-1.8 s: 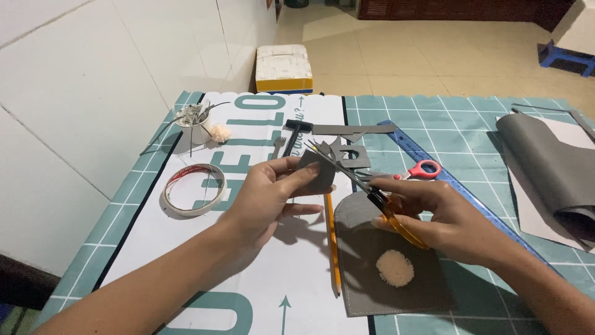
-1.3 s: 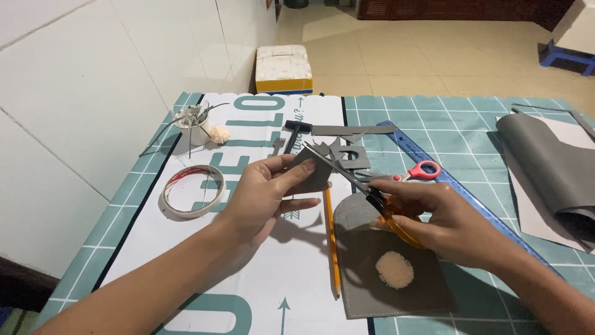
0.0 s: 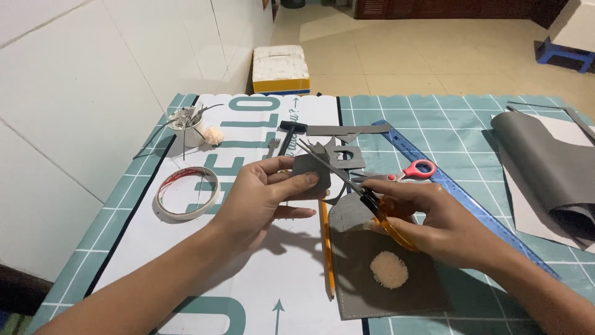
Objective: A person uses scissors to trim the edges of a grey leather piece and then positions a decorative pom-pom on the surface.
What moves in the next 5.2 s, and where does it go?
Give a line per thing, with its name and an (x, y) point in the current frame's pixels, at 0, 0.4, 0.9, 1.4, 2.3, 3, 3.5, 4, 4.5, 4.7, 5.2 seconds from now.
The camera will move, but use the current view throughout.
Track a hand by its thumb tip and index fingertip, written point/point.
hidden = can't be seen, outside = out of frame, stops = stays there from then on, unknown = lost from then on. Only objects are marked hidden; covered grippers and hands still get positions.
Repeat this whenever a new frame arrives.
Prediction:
small grey leather piece: (311, 174) (305, 164) (316, 175) (314, 174) (306, 164) (300, 162) (302, 157) (310, 167) stops
orange-handled scissors: (368, 198) (370, 195) (369, 198) (368, 196) (380, 193) (374, 187) (362, 199) stops
left hand: (315, 178)/(315, 168) (306, 168)/(302, 156) (314, 177)/(316, 165) (312, 176)/(313, 165) (296, 163)/(298, 156) (304, 168)/(303, 159) (306, 164)/(314, 160) (315, 174)/(324, 165) (314, 173)/(323, 166) (315, 172)/(321, 171) (317, 175)/(328, 167)
right hand: (384, 216)/(359, 182) (385, 212)/(360, 178) (370, 222)/(354, 183) (379, 213)/(356, 182) (377, 211)/(365, 177) (377, 209)/(362, 173) (361, 218)/(344, 186) (362, 220)/(341, 181) stops

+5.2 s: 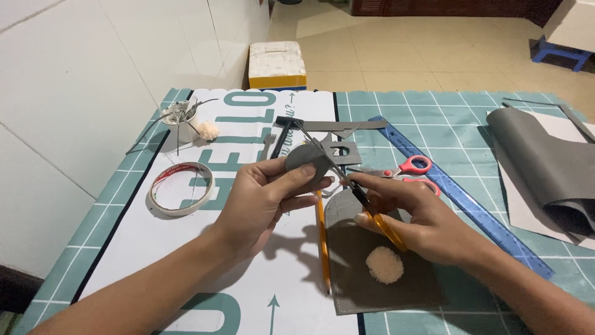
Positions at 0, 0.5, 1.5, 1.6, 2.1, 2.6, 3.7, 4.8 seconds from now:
small grey leather piece: (307, 164) (308, 166) (312, 171) (312, 171) (310, 168) (301, 161) (303, 165) (318, 173)
orange-handled scissors: (359, 195) (361, 194) (360, 194) (360, 194) (364, 194) (370, 180) (353, 195) (371, 178)
left hand: (313, 170)/(324, 162) (314, 171)/(323, 167) (319, 176)/(329, 169) (317, 177)/(329, 169) (316, 174)/(326, 166) (302, 160)/(310, 165) (310, 168)/(318, 164) (318, 186)/(316, 136)
right hand: (360, 216)/(341, 175) (364, 213)/(342, 173) (365, 214)/(343, 174) (364, 216)/(343, 176) (374, 210)/(348, 175) (377, 197)/(364, 163) (354, 215)/(331, 184) (368, 199)/(355, 159)

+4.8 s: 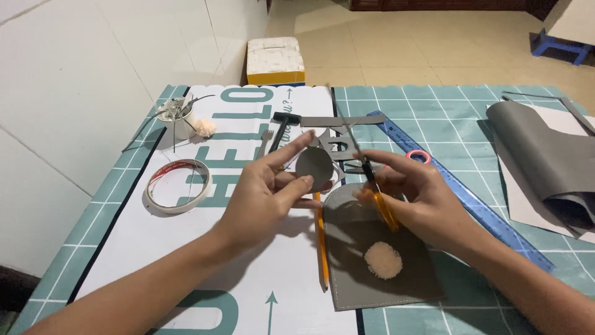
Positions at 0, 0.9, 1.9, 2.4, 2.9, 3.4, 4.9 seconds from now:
small grey leather piece: (314, 167) (327, 181) (318, 174) (304, 160) (273, 141) (270, 134) (314, 162)
orange-handled scissors: (368, 172) (382, 166) (374, 182) (358, 184) (414, 167) (431, 173) (509, 188)
large folded grey leather sheet: (544, 155) (544, 155) (544, 155) (544, 155) (544, 155) (544, 155) outside
left hand: (314, 181)/(312, 131) (324, 189)/(335, 180) (318, 186)/(323, 139) (303, 164)/(309, 141) (269, 142)/(276, 127) (265, 132)/(258, 134) (267, 138)/(272, 126)
right hand: (365, 194)/(352, 153) (368, 188)/(359, 152) (369, 195)/(351, 168) (360, 205)/(346, 170) (409, 174)/(419, 152) (417, 175)/(437, 159) (506, 172)/(506, 132)

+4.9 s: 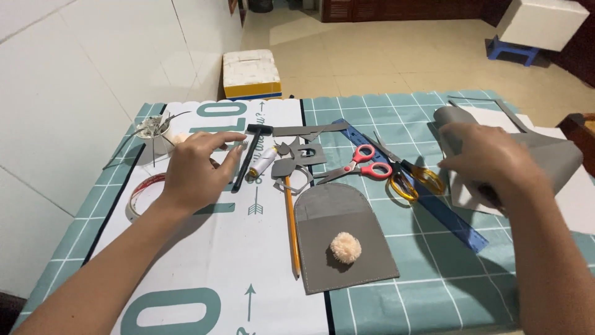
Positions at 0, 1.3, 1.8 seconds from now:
large folded grey leather sheet: (511, 156) (450, 86) (393, 113)
left hand: (240, 149)/(244, 138) (247, 146)/(251, 133) (357, 162)/(347, 161)
right hand: (445, 166)/(444, 132) (490, 94)/(484, 81) (426, 123)/(417, 98)

